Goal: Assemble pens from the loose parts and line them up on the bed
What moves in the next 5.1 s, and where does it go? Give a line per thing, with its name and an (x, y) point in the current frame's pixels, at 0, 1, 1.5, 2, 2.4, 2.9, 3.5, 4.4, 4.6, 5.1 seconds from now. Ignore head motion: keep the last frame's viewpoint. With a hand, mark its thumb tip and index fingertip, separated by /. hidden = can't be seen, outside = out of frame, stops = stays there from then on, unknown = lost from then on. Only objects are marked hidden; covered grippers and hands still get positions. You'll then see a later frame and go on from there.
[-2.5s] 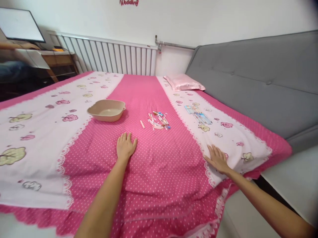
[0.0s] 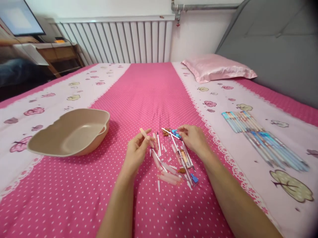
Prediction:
peach pen barrel: (146, 136) (146, 138) (145, 138) (150, 138) (143, 143) (141, 145) (142, 145) (144, 146) (143, 146) (141, 146)
white pen refill: (159, 143) (159, 143) (160, 145) (168, 133) (179, 129) (186, 137) (185, 151) (189, 148) (187, 152) (184, 149)
left hand: (154, 136)/(153, 132) (149, 136)/(150, 133) (150, 136)/(150, 134) (154, 139)/(153, 135) (145, 144)/(143, 140) (145, 143)/(141, 142) (146, 147)/(143, 144) (147, 148)/(144, 144) (148, 146)/(144, 145) (147, 144)/(145, 141)
right hand: (181, 132)/(177, 130) (173, 134)/(175, 131) (160, 148)/(157, 144) (167, 133)/(166, 132) (177, 126)/(181, 120) (182, 137)/(184, 138) (181, 157)/(182, 151) (184, 151)/(188, 148) (185, 155)/(189, 151) (180, 152)/(183, 147)

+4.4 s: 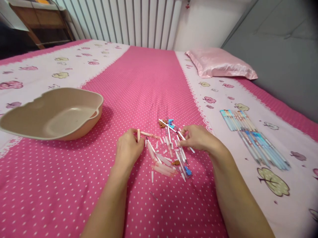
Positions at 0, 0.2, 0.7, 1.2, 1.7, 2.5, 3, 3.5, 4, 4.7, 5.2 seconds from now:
peach pen barrel: (139, 136) (138, 135) (136, 136) (133, 138) stops
white pen refill: (186, 141) (183, 145) (181, 142) (180, 137) (178, 139) (179, 128) (172, 130) (169, 130) (171, 128) (155, 117) (142, 120)
translucent pink pen barrel: (164, 160) (164, 160) (164, 160) (164, 160) (160, 141) (151, 131) (154, 132) (155, 134) (158, 134) (154, 128) (148, 129)
peach pen top with brown ornament: (180, 151) (180, 151) (180, 151) (180, 151) (180, 151) (180, 151) (180, 151) (180, 151) (180, 151) (180, 151) (181, 138)
left hand: (141, 138)/(139, 134) (143, 136)/(138, 135) (142, 134)/(140, 131) (154, 159)/(164, 162) (161, 143)/(165, 140) (149, 132)/(150, 131) (149, 134)/(152, 132) (152, 137)/(155, 135) (155, 138)/(157, 136) (158, 134)/(157, 132) (154, 133)/(151, 131)
right hand: (180, 144)/(184, 141) (179, 148)/(184, 145) (176, 145)/(179, 140) (174, 139)/(178, 137) (165, 145)/(169, 139) (173, 130)/(166, 126) (170, 131)/(162, 128) (176, 130)/(163, 124) (179, 133)/(161, 112) (189, 118)/(185, 108) (181, 142)/(181, 142)

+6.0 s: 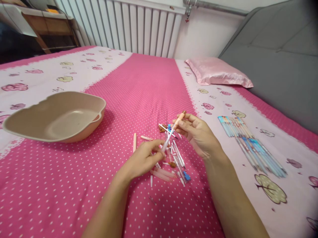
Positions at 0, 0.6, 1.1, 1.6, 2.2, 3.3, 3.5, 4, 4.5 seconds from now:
white pen refill: (169, 136) (167, 138) (167, 137) (168, 136) (162, 130) (141, 121) (141, 121) (141, 121) (144, 122)
translucent pink pen barrel: (165, 146) (164, 146) (164, 145) (164, 146) (160, 139) (143, 132) stops
peach pen top with brown ornament: (179, 120) (172, 126) (169, 130) (173, 124) (183, 125) hidden hidden hidden hidden
pink patterned pen top: (169, 156) (169, 156) (169, 156) (169, 156) (169, 156) hidden hidden (166, 148) (165, 139)
left hand: (164, 154)/(167, 156) (165, 152)/(167, 156) (166, 152)/(168, 154) (166, 152)/(168, 153) (161, 146)/(164, 147) (145, 135)/(148, 131) (145, 135)/(148, 132) (144, 135)/(147, 132) (145, 136)/(149, 133)
right hand: (177, 120)/(179, 117) (169, 130)/(171, 127) (166, 134)/(169, 130) (168, 129)/(169, 124) (180, 127)/(180, 126) (165, 153)/(174, 154) (168, 151)/(174, 155) (167, 148)/(169, 147) (167, 144)/(167, 146)

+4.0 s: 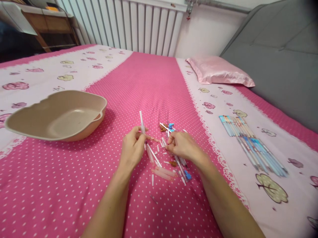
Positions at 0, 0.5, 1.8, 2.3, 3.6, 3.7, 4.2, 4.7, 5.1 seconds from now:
white pen refill: (142, 120) (145, 121) (165, 132) hidden hidden hidden hidden hidden hidden
translucent pink pen barrel: (144, 130) (145, 130) (161, 139) (164, 140) stops
pink patterned pen top: (167, 147) (166, 138) (174, 119) stops
left hand: (145, 135)/(148, 131) (147, 135)/(150, 132) (161, 145)/(165, 147) (166, 146)/(170, 149) (168, 145)/(170, 145) (169, 145)/(172, 144) (167, 145)/(174, 142) (167, 146)/(176, 143) (168, 146)/(175, 145)
right hand: (168, 147)/(170, 146) (168, 143)/(168, 145) (171, 124)/(169, 119) (170, 125)/(169, 121) (165, 133)/(166, 125) (165, 134)/(166, 126) (167, 135)/(165, 119) stops

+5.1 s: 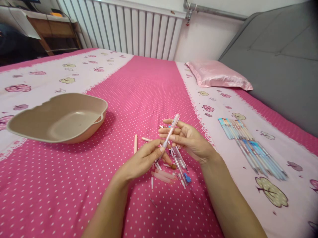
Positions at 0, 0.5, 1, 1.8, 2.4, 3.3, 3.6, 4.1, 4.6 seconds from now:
left hand: (168, 149)/(175, 147) (168, 148)/(167, 149) (166, 147)/(168, 151) (167, 147)/(166, 149) (166, 148)/(168, 153) (167, 148)/(171, 159) (167, 148)/(171, 153) (171, 151)/(171, 153) (170, 149)/(173, 147)
right hand: (168, 138)/(164, 122) (167, 133)/(168, 130) (168, 133)/(165, 123) (167, 133)/(165, 125) (168, 135)/(166, 123) (171, 136)/(166, 124) (168, 136)/(165, 128) (165, 136)/(167, 130) (166, 137)/(163, 125)

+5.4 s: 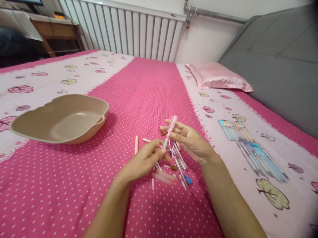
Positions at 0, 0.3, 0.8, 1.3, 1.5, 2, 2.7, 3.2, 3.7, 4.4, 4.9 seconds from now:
translucent pink pen barrel: (165, 143) (166, 143) (166, 144) (166, 144) (165, 144) (165, 144) (164, 144) (165, 143) (166, 145) (152, 128) (250, 160)
pink patterned pen top: (172, 124) (174, 125) (175, 125) (174, 125) (172, 125) (172, 125) (170, 124) (172, 125) (170, 127) (143, 108) (242, 147)
left hand: (170, 150)/(170, 153) (170, 149)/(171, 153) (170, 150)/(171, 153) (170, 150)/(173, 152) (170, 150)/(173, 150) (170, 149)/(173, 150) (169, 149)/(175, 148) (168, 149)/(170, 153) (173, 153)/(165, 155) (158, 133)/(157, 130) (156, 150)/(148, 136)
right hand: (169, 135)/(166, 122) (167, 135)/(166, 124) (168, 135)/(167, 123) (167, 138)/(166, 124) (169, 138)/(164, 123) (168, 138)/(164, 123) (168, 139)/(161, 125) (166, 140)/(163, 128) (166, 143)/(163, 132) (152, 148)/(153, 139) (246, 164)/(240, 162)

